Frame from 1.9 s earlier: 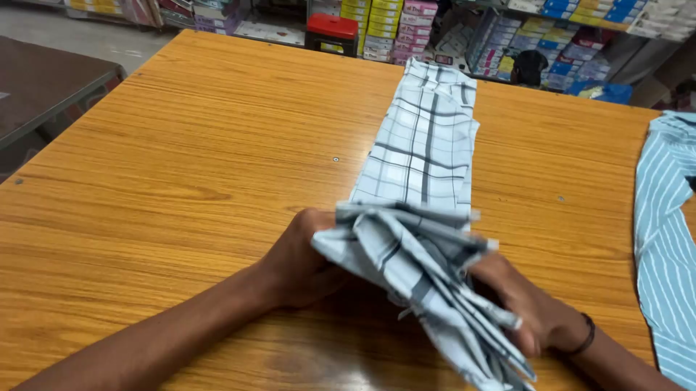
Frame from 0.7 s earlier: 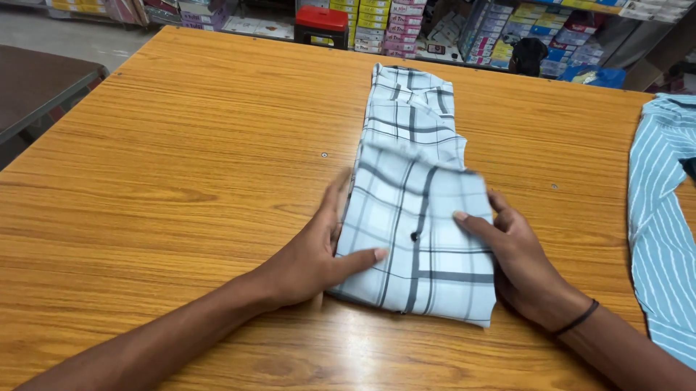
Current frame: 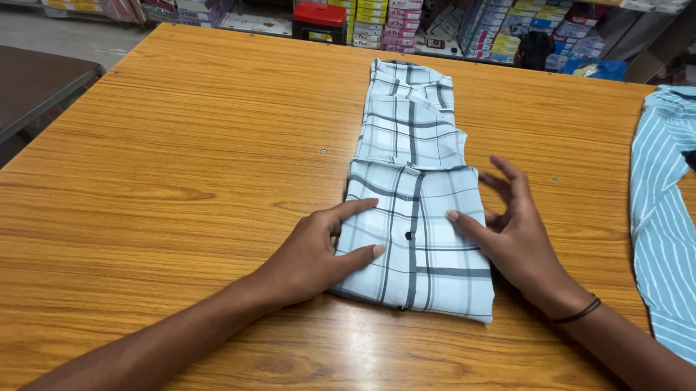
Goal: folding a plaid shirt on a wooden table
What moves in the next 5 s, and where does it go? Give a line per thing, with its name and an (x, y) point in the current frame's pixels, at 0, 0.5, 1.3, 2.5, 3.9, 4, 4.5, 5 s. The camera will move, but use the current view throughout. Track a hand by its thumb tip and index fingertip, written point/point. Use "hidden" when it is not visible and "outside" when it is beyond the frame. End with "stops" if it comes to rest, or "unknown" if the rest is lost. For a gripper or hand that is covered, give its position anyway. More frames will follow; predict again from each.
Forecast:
left hand: (382, 252)/(373, 203) (374, 237)/(379, 192) (407, 354)/(443, 286) (407, 331)/(428, 302) (408, 331)/(428, 303) (408, 331)/(427, 304) (408, 332)/(427, 305) (413, 334)/(424, 304)
right hand: (455, 215)/(494, 160) (436, 257)/(421, 202) (442, 259)/(426, 204) stops

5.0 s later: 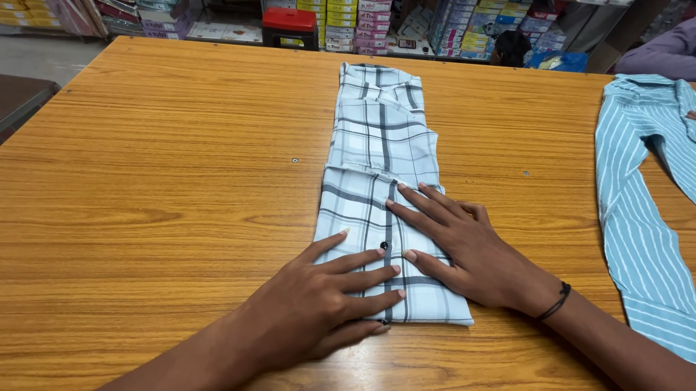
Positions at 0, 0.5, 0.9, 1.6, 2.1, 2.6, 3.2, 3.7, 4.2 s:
light blue plaid shirt: (383, 193) (382, 193) (382, 194) (383, 193) (384, 193) (383, 194) (373, 211) stops
left hand: (383, 332)/(394, 301) (383, 333)/(394, 302) (382, 333)/(393, 302) (378, 323)/(387, 317) (370, 323)/(378, 319) (349, 261)/(343, 201) (354, 255)/(356, 203) (354, 251)/(357, 196) (343, 240)/(345, 191)
right hand: (409, 257)/(391, 203) (408, 257)/(390, 202) (409, 257)/(391, 203) (408, 257)/(390, 202) (408, 257)/(390, 202) (405, 256)/(389, 202) (405, 280)/(379, 224) stops

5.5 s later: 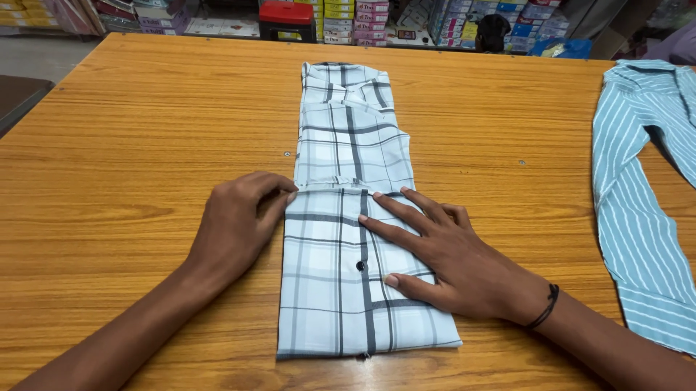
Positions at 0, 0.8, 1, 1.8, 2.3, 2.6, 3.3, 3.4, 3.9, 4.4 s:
left hand: (291, 198)/(291, 190) (283, 191)/(292, 188) (294, 193)/(293, 191) (291, 186)/(294, 168) (317, 223)/(329, 193) (334, 247)/(347, 201) (332, 251)/(348, 201) (332, 252)/(348, 200) (336, 257)/(353, 212) (365, 341)/(367, 334)
right hand: (389, 280)/(366, 220) (390, 280)/(367, 220) (390, 279)/(367, 220) (391, 280)/(368, 221) (391, 280)/(368, 221) (395, 274)/(377, 213) (402, 242)/(402, 189) (403, 241)/(397, 188) (400, 252)/(388, 197) (392, 294)/(359, 228)

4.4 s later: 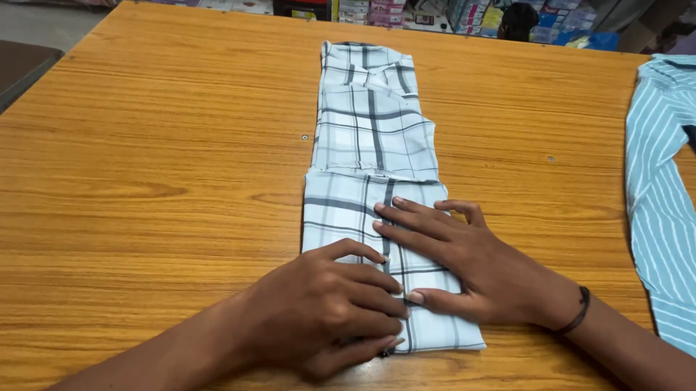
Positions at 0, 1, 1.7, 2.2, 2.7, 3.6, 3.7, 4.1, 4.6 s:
light blue plaid shirt: (377, 195) (367, 189) (365, 172) stops
left hand: (388, 344)/(389, 336) (380, 308)/(400, 245) (365, 297)/(362, 296) (365, 303)/(378, 290) (375, 304)/(391, 230) (375, 304)/(390, 233) (375, 303)/(390, 232) (373, 302)/(390, 233) (367, 323)/(392, 239)
right hand: (414, 295)/(381, 225) (397, 326)/(407, 304) (409, 307)/(399, 297) (409, 296)/(400, 288) (405, 289)/(400, 202) (407, 284)/(394, 209) stops

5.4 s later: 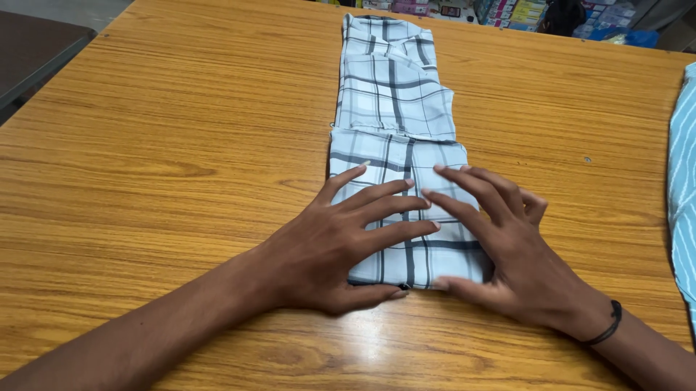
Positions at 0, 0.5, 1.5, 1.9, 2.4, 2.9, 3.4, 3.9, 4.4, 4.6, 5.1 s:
light blue plaid shirt: (398, 155) (397, 136) (412, 178) (414, 199) (411, 213) (433, 202) (421, 204) (417, 210) (437, 204) (424, 218) (417, 214)
left hand: (398, 296)/(433, 228) (403, 242)/(394, 218) (389, 231)/(389, 209) (381, 256)/(389, 239) (389, 273)/(395, 255) (341, 177)/(324, 227) (383, 219)/(366, 147) (378, 200)/(355, 146) (390, 229)/(347, 120) (388, 230)/(362, 131) (375, 224)/(354, 155)
right hand: (434, 287)/(430, 197) (448, 248)/(444, 216) (450, 243)/(428, 209) (452, 270)/(430, 238) (447, 285)/(427, 254) (483, 289)/(464, 274) (472, 217)/(457, 205) (460, 219)/(455, 201) (491, 188)/(483, 178) (470, 204)/(473, 178) (465, 204)/(479, 155)

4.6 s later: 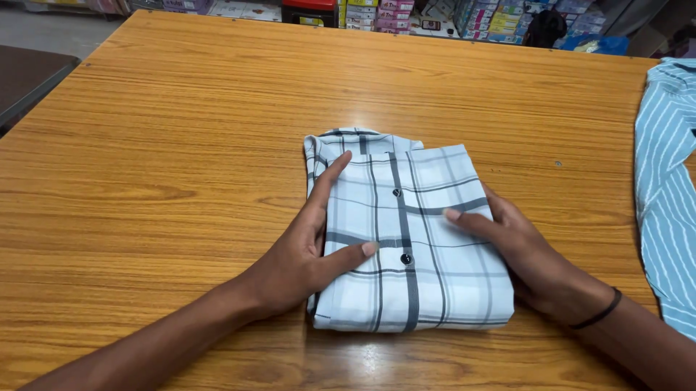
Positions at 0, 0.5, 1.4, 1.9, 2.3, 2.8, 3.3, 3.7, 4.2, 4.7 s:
light blue plaid shirt: (409, 231) (403, 228) (387, 216) (388, 220) (403, 213) (414, 196) (408, 181) (384, 162) stops
left hand: (372, 246)/(344, 152) (361, 240)/(338, 174) (345, 201)/(325, 154) (340, 205)/(315, 148) (325, 192)/(322, 160) (346, 236)/(363, 211) (340, 221)/(347, 194) (336, 211)/(332, 199) (306, 194)/(312, 199) (291, 200)/(299, 203)
right hand: (453, 215)/(456, 189) (448, 215)/(459, 167) (432, 234)/(428, 197) (426, 239)/(443, 186) (454, 230)/(462, 194) (458, 222)/(461, 223) (439, 264)/(437, 202) (457, 228)/(440, 199) (474, 218)/(446, 199) (473, 227)/(444, 201)

